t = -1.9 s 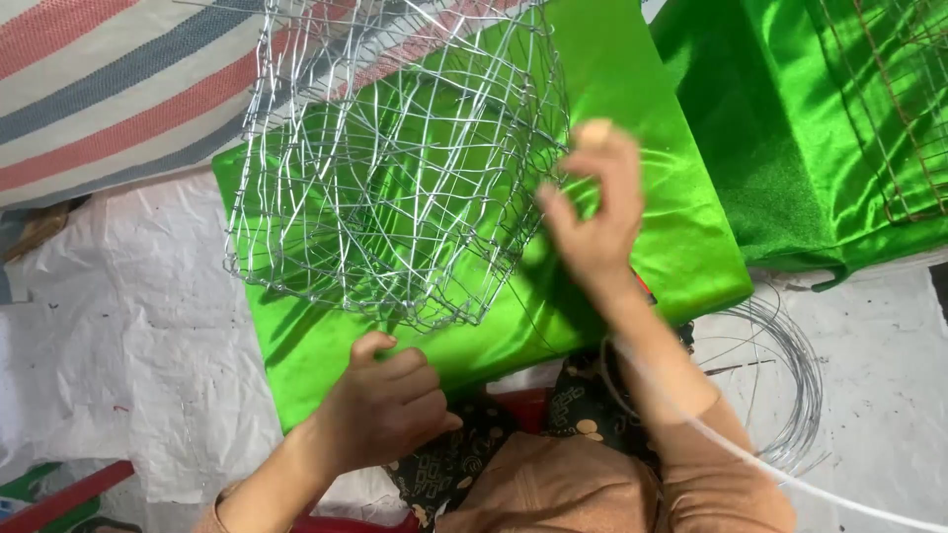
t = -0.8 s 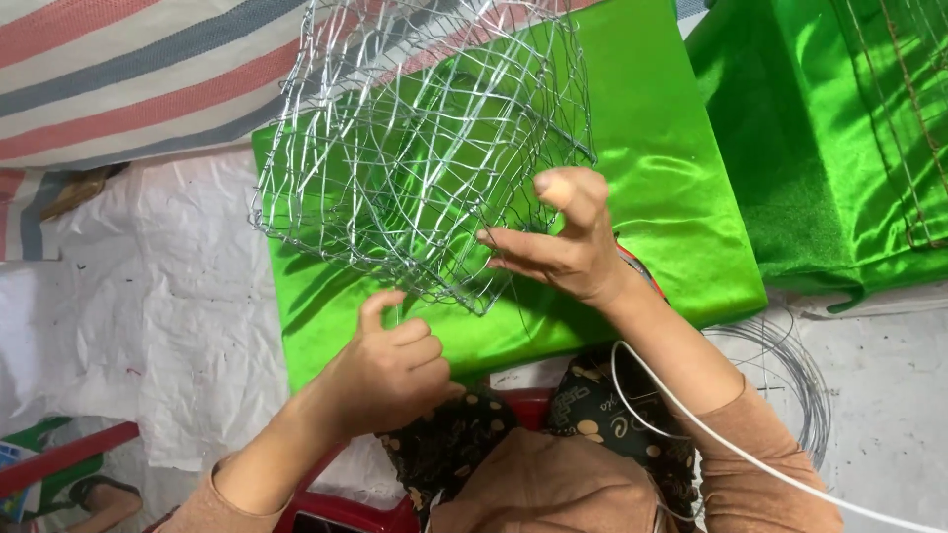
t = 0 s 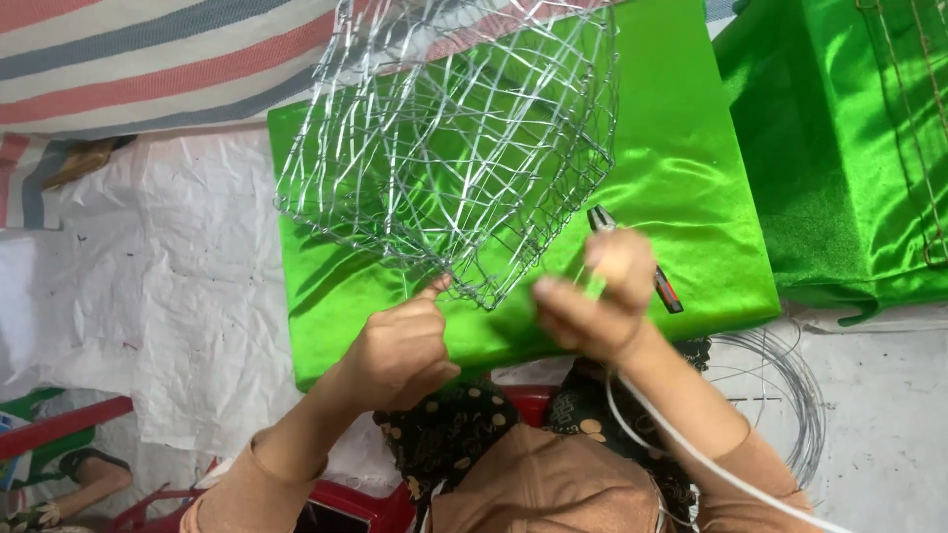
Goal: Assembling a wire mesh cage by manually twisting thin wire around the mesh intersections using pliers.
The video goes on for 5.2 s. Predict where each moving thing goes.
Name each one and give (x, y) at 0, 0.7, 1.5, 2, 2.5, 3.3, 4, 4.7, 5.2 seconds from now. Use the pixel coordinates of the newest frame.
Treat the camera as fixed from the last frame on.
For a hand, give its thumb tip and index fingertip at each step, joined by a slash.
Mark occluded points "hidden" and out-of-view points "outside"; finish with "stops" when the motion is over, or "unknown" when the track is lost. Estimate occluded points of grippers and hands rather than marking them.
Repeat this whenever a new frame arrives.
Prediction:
silver wire mesh cage: (449, 142) (445, 135) (439, 139) (439, 138) (443, 138) (444, 144) (445, 144) (452, 133) (463, 128)
thin tying wire: (533, 281) (485, 271) (490, 281) (488, 279) (427, 341) (449, 309) (451, 312) (475, 294) (470, 290)
left hand: (462, 374)/(432, 371) (470, 380)/(439, 363) (456, 390)/(428, 372) (464, 387)/(429, 370) (397, 379)/(407, 321) (428, 317)/(442, 304) (428, 339)/(428, 308) (429, 311)/(450, 304) (429, 310)/(449, 300)
right hand: (540, 299)/(537, 285) (459, 279)/(478, 277) (480, 272)/(497, 245) (475, 269)/(487, 240) (492, 363)/(486, 360) (482, 332)/(473, 325) (493, 328)/(480, 317) (505, 285)/(485, 266) (494, 286)/(474, 282)

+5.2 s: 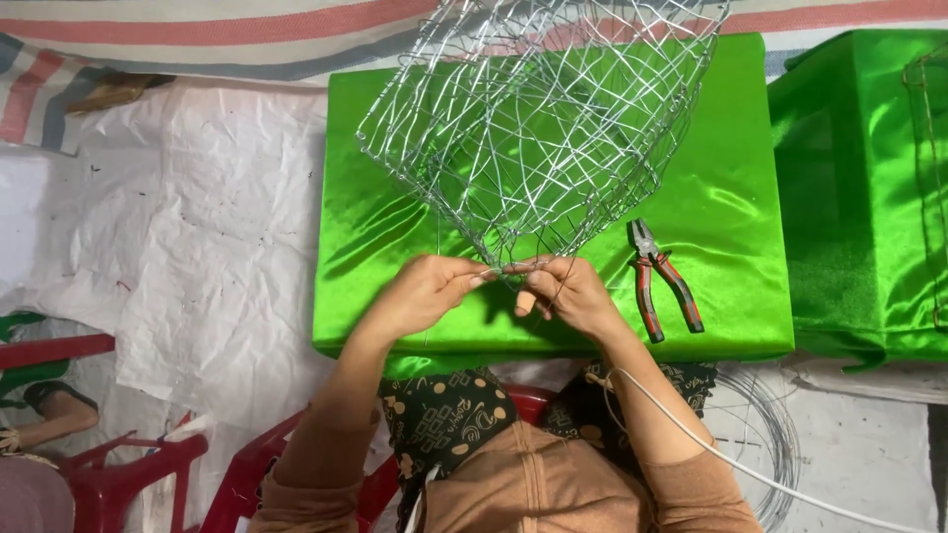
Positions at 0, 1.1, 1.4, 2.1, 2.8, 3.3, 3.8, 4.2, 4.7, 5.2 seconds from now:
silver wire mesh cage: (536, 118) (537, 131) (533, 130) (529, 132) stops
thin tying wire: (511, 272) (520, 277) (524, 278) (520, 278) (528, 278) (526, 275) (527, 279) (527, 272) (527, 273) (533, 266)
left hand: (471, 284)/(489, 279) (494, 283)/(504, 297) (496, 295)/(500, 303) (495, 282)/(496, 304) (493, 298)/(504, 288) (497, 289)/(507, 272) (497, 290)/(507, 275) (500, 283)/(510, 274) (495, 274)/(502, 272) (498, 271)/(509, 267)
right hand: (531, 275)/(511, 268) (546, 271)/(530, 275) (541, 272)/(525, 276) (537, 278)/(521, 279) (545, 277)/(528, 280) (540, 277)/(526, 277) (529, 285)/(563, 270) (535, 270)/(562, 268) (535, 275)/(540, 274) (534, 269)/(542, 271)

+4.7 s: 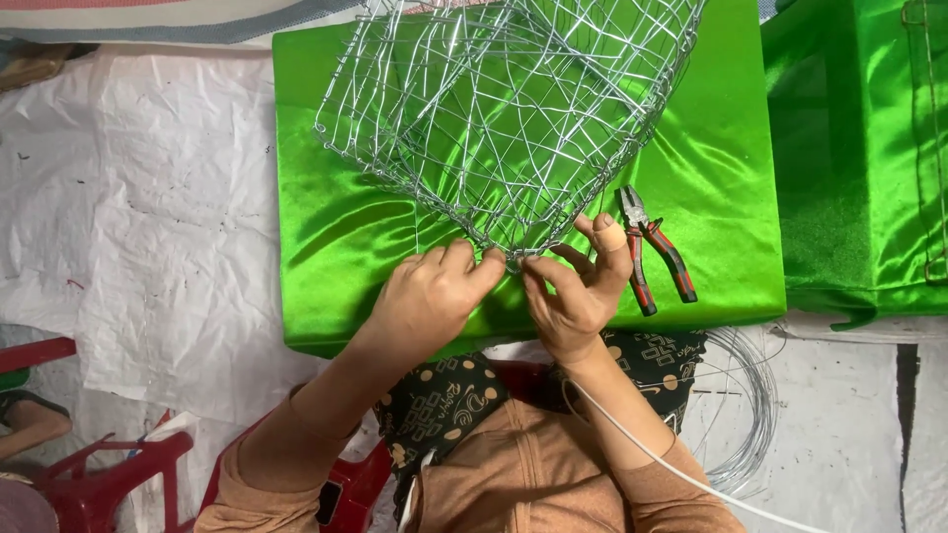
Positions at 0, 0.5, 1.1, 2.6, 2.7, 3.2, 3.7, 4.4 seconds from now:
thin tying wire: (515, 261) (522, 252) (518, 263) (522, 290) (516, 293) (507, 292) (488, 301) (494, 297)
left hand: (479, 263)/(487, 260) (483, 259)/(494, 254) (503, 271)/(493, 258) (519, 274)/(504, 278) (512, 280)/(498, 281) (498, 276)/(496, 265) (466, 278)/(470, 271) (470, 282)/(476, 277)
right hand: (523, 260)/(530, 259) (522, 254)/(531, 254) (530, 257)/(538, 255) (557, 302)/(552, 279) (567, 269)/(559, 261) (522, 262)/(530, 244) (526, 280)/(536, 255) (536, 262)/(514, 255)

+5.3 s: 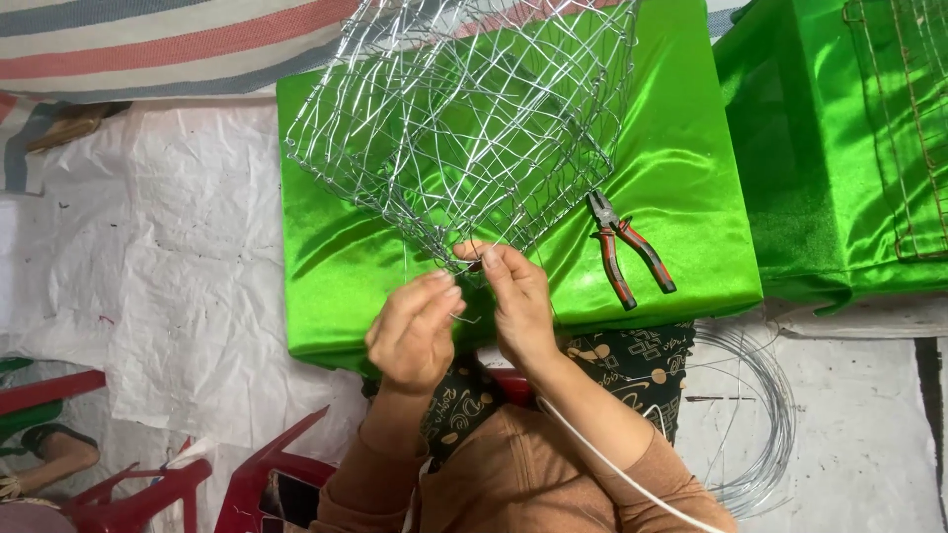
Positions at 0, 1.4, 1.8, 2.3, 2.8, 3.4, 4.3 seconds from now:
thin tying wire: (465, 303) (499, 256) (497, 264) (475, 250) (489, 264) (496, 276) (484, 262)
left hand: (464, 299)/(464, 292) (471, 221)/(478, 199) (432, 271)/(429, 263) (449, 274)/(483, 270) (465, 259)/(490, 266) (470, 262)/(481, 291) (461, 262)/(468, 299)
right hand: (486, 249)/(461, 251) (471, 271)/(470, 242) (476, 298)/(485, 248) (506, 248)/(475, 244) (501, 265)/(526, 311) (540, 273)/(522, 269) (494, 254)/(530, 261)

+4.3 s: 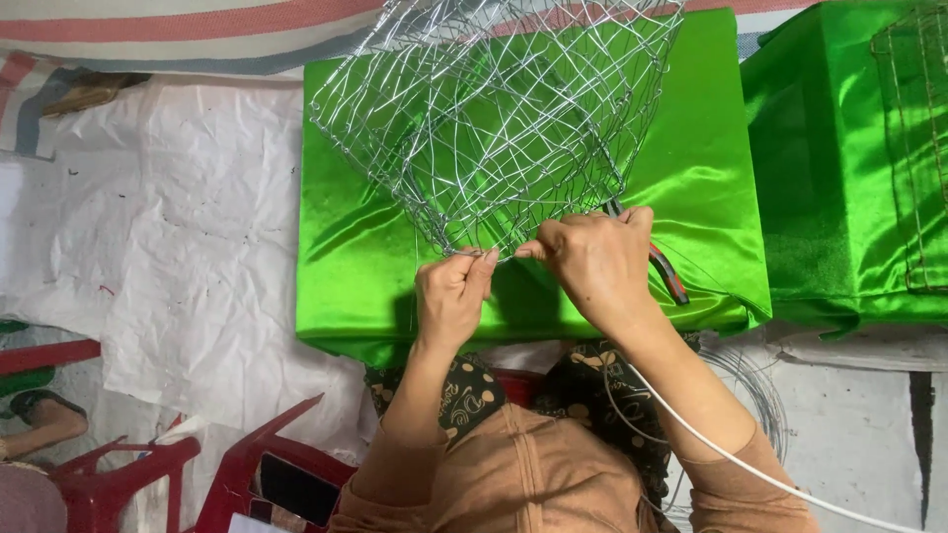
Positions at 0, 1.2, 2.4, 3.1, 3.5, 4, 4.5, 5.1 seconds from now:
thin tying wire: (511, 255) (645, 214) (652, 228) (631, 233) (521, 239) (575, 228) (537, 283) (527, 253)
left hand: (488, 252)/(491, 290) (478, 255)/(487, 279) (478, 256)/(487, 244) (483, 257)/(493, 252) (481, 258)/(492, 252) (482, 255)/(493, 253) (483, 252)/(492, 254) (471, 270)/(461, 256)
right hand: (522, 246)/(556, 256) (496, 264)/(518, 253) (538, 248)/(535, 214) (512, 241)/(526, 234) (514, 261)/(539, 265) (547, 232)/(545, 226) (530, 326)/(518, 312) (525, 217)/(525, 205)

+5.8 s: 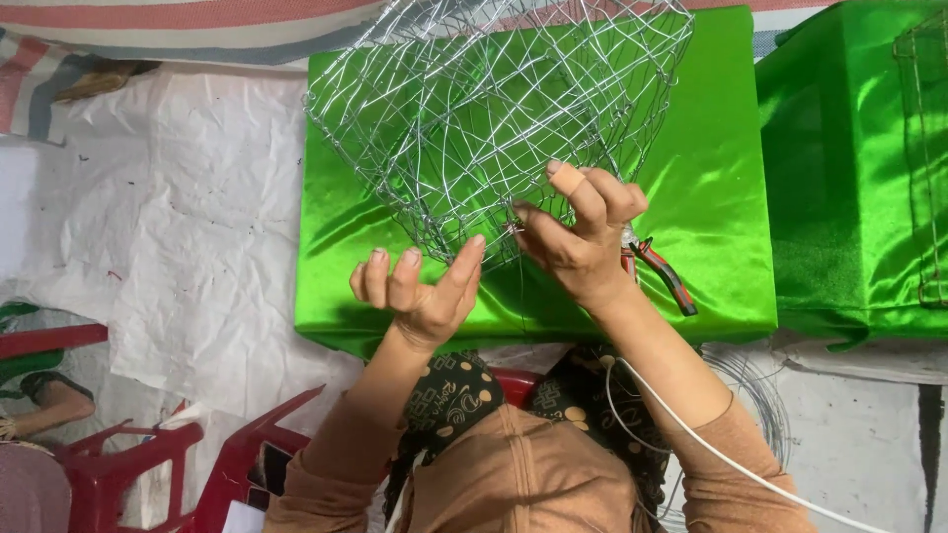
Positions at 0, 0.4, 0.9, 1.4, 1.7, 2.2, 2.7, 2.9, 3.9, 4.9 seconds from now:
thin tying wire: (520, 266) (518, 264) (515, 269) (515, 270) (514, 266) (513, 274) (511, 258) (518, 265) (491, 252) (496, 259)
left hand: (479, 250)/(479, 247) (492, 227)/(485, 235) (488, 233)/(479, 222) (491, 226)/(477, 229) (491, 225)/(477, 231) (488, 224)/(476, 227) (488, 224)/(479, 229) (490, 226)/(478, 229) (481, 225)/(474, 224) (462, 252)/(457, 257)
right hand: (512, 207)/(530, 217) (511, 209)/(524, 219) (507, 201)/(522, 213) (508, 204)/(522, 207) (511, 208)/(517, 206) (504, 306)/(495, 301) (516, 285)/(506, 267) (548, 276)/(543, 256) (494, 266)/(478, 267) (500, 282)/(482, 285)

